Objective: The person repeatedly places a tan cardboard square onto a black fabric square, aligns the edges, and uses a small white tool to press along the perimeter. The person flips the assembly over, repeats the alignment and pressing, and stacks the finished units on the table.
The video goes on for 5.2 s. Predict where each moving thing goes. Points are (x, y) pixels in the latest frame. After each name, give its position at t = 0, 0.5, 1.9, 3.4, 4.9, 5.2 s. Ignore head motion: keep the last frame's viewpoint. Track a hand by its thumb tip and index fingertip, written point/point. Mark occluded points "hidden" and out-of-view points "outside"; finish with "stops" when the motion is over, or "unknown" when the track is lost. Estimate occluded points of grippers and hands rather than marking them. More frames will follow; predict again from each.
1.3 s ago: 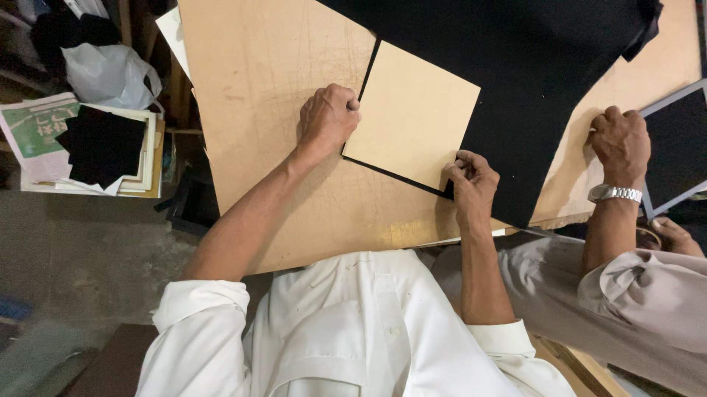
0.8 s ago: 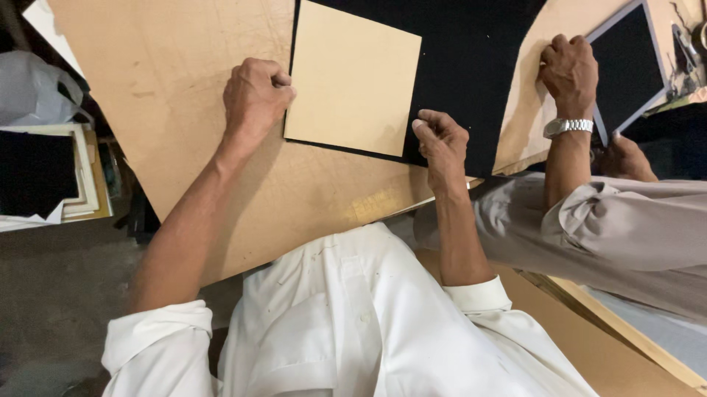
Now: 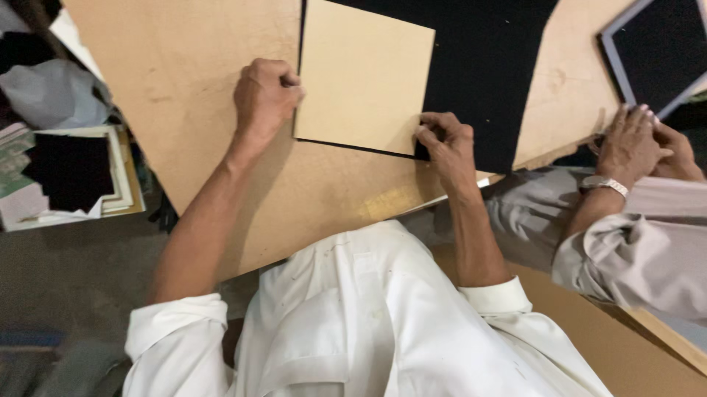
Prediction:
small whitish hand tool: (420, 129) (425, 123) (426, 125) outside outside outside
left hand: (299, 88)/(296, 89) (299, 81)/(300, 82) (299, 82)/(301, 82) (392, 108)/(350, 28) (364, 72)/(347, 38) (386, 99)/(352, 37)
right hand: (418, 130)/(419, 117) (422, 124)/(422, 112) (424, 125)/(425, 112) outside outside outside

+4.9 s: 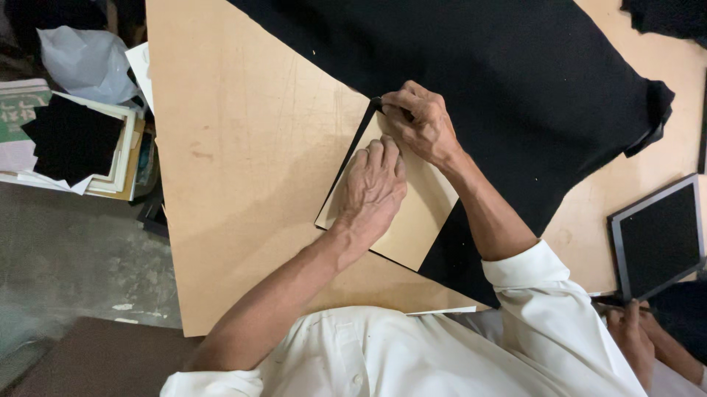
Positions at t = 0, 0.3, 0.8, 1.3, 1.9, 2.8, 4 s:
small whitish hand tool: (379, 103) (378, 102) hidden hidden (436, 144) (467, 165) (470, 176)
left hand: (395, 184)/(389, 152) (406, 213)/(394, 152) (404, 208)/(393, 154) (404, 209)/(395, 150) (405, 221)/(391, 148) (404, 219)/(391, 161) (391, 246)/(445, 177)
right hand: (386, 111)/(382, 100) (385, 106)/(380, 96) (387, 107)/(396, 113) (401, 114)/(409, 122) (455, 155)/(456, 160) (481, 171)/(485, 184) (471, 181)/(469, 179)

